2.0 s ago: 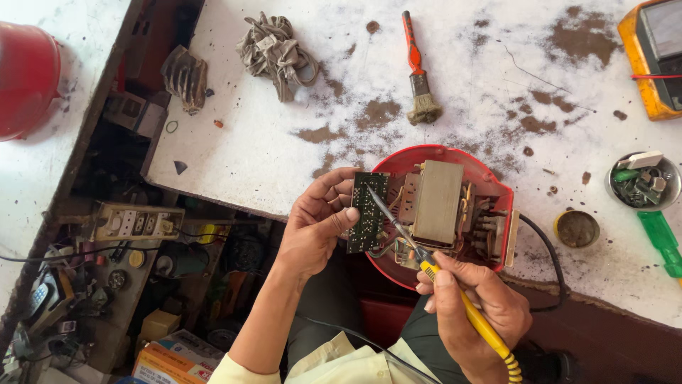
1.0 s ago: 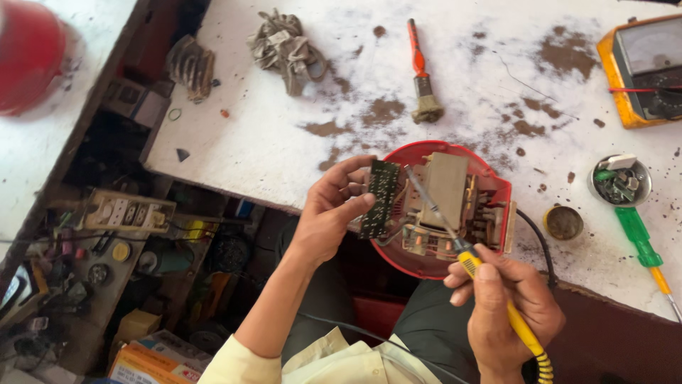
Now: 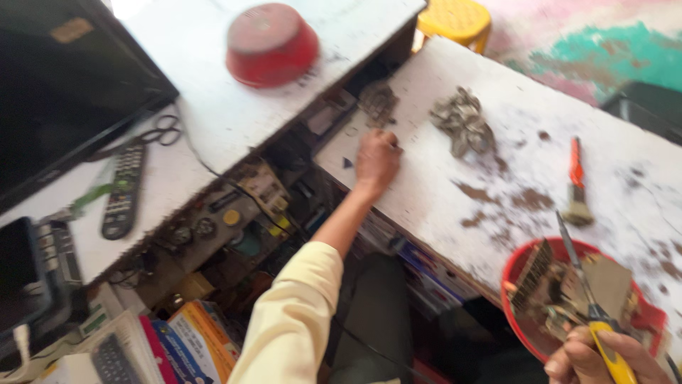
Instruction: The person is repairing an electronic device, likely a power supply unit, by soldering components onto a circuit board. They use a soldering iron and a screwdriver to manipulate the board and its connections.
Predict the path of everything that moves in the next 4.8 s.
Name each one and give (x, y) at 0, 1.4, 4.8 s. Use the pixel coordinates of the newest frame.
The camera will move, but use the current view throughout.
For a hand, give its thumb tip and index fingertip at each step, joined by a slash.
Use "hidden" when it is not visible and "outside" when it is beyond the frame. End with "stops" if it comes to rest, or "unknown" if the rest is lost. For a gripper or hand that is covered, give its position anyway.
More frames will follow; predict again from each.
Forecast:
yellow soldering iron: (603, 335) (378, 147) (378, 147)
left hand: (401, 148)/(397, 145) (313, 247)/(316, 241) (406, 251)/(409, 251)
right hand: (589, 334)/(576, 324) (391, 209)/(402, 193) unknown

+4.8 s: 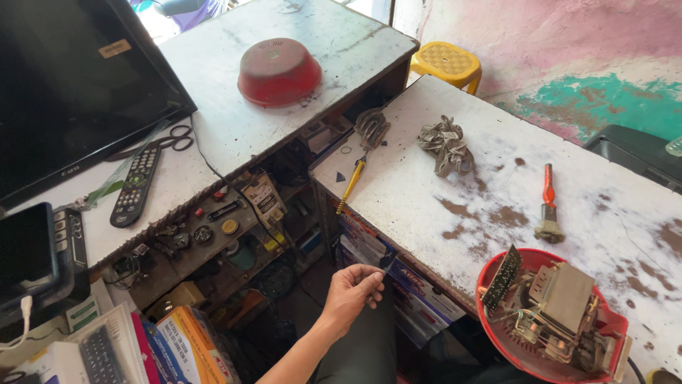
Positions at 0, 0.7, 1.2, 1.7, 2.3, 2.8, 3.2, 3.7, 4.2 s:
left hand: (379, 275)/(382, 276) (374, 271)/(378, 271) (430, 333)/(434, 326) (417, 324)/(418, 309) (405, 313)/(411, 306) (405, 313)/(412, 307) (401, 319)/(404, 316) (397, 320)/(400, 314) (470, 381)/(473, 371)

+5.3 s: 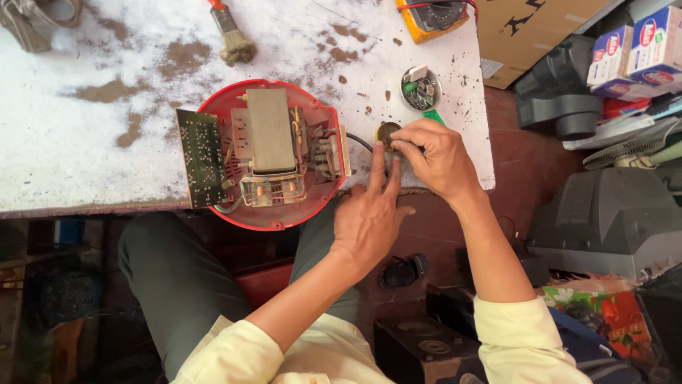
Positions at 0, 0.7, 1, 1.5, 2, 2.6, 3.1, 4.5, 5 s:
green and brown circuit board: (202, 159) (202, 159) (202, 159) (202, 159) (202, 159) (198, 164) (228, 175) (251, 177) (245, 177)
small orange capacitor: hidden hidden hidden (409, 138) hidden hidden hidden (179, 164) (177, 164)
left hand: (410, 214)/(393, 160) (409, 208)/(389, 151) (409, 207)/(389, 151) (407, 206)/(393, 164) (263, 244)/(257, 226) (106, 201)/(111, 174) (152, 162)/(160, 152) (171, 165)/(180, 160) (169, 165)/(180, 159)
right hand: (397, 144)/(396, 135) (400, 142)/(399, 134) (397, 146)/(394, 137) (420, 137)/(417, 131) (302, 214)/(291, 214) (161, 169)/(169, 159) (212, 179)/(219, 166) (227, 181)/(239, 167) (223, 182)/(233, 169)

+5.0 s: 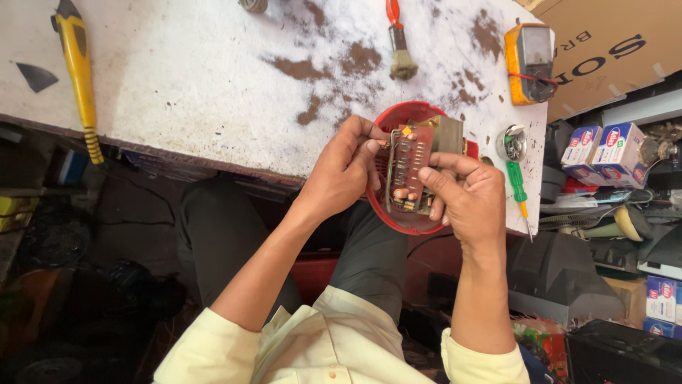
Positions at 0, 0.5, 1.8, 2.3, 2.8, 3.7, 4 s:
green and brown circuit board: (409, 167) (397, 166) (374, 155) stops
small orange capacitor: (382, 143) (382, 142) (337, 113) (348, 164) (358, 173) stops
left hand: (375, 142)/(383, 139) (376, 142)/(382, 140) (330, 115)/(336, 112) (342, 164)/(346, 158) (349, 169)/(355, 165) (346, 167)/(348, 161) (346, 168)/(349, 160)
right hand: (424, 171)/(423, 161) (401, 176)/(406, 163) (366, 171)/(395, 155) (371, 169)/(399, 154) (374, 173)/(404, 153) (371, 206)/(400, 175) (376, 212)/(400, 191)

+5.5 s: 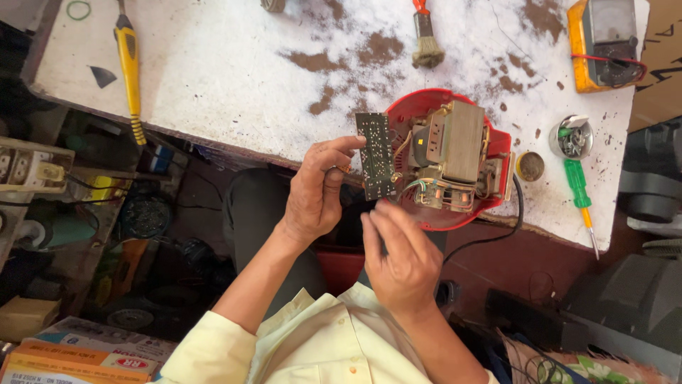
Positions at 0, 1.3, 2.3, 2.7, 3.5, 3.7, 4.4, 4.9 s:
green and brown circuit board: (375, 156) (391, 153) (398, 157) (402, 156) stops
small orange capacitor: (351, 171) (329, 163) (371, 202) (370, 203) (367, 202) (359, 196) (359, 200) (355, 192)
left hand: (340, 164)/(345, 162) (323, 163)/(330, 154) (362, 201)/(374, 182) (363, 202)/(377, 180) (356, 198)/(368, 198) (350, 192)/(362, 194) (349, 198)/(361, 196) (346, 190)/(357, 187)
right hand: (366, 219)/(375, 213) (393, 196)/(402, 189) (441, 169)/(448, 155) (433, 143)/(433, 143) (437, 147)/(436, 145) (437, 148)/(436, 147) (435, 143)/(434, 141) (437, 143)/(435, 141)

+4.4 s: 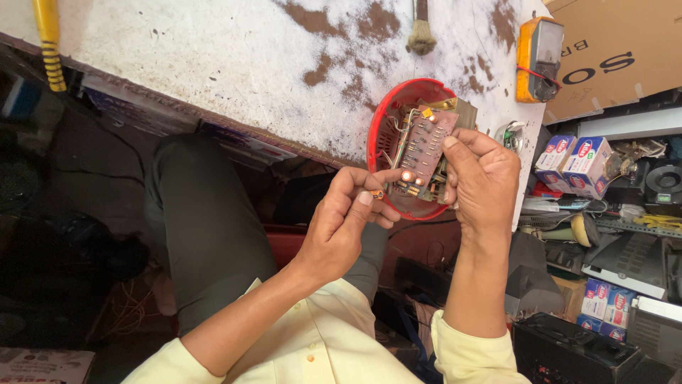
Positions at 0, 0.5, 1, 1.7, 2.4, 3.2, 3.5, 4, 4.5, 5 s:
green and brown circuit board: (425, 151) (421, 151) (422, 152) (400, 139) (397, 132) (410, 133) (409, 133) (410, 134) (409, 133) (400, 132)
small orange capacitor: (377, 194) (365, 184) (370, 187) (372, 169) (348, 165) stops
left hand: (366, 192)/(377, 190) (355, 182)/(365, 179) (361, 185)/(370, 183) (366, 167)/(377, 163) (342, 162)/(348, 158) (346, 161)/(354, 159) (345, 161)/(353, 158) (347, 161)/(358, 160) (345, 162)/(354, 159) (340, 162)/(351, 159)
right hand: (449, 140)/(442, 138) (449, 140)/(442, 137) (448, 139)/(442, 137) (409, 122)/(396, 126) (429, 116)/(415, 103) (438, 180)/(449, 171) (434, 182)/(445, 176) (431, 183)/(443, 176) (433, 183)/(445, 171) (397, 193)/(412, 159)

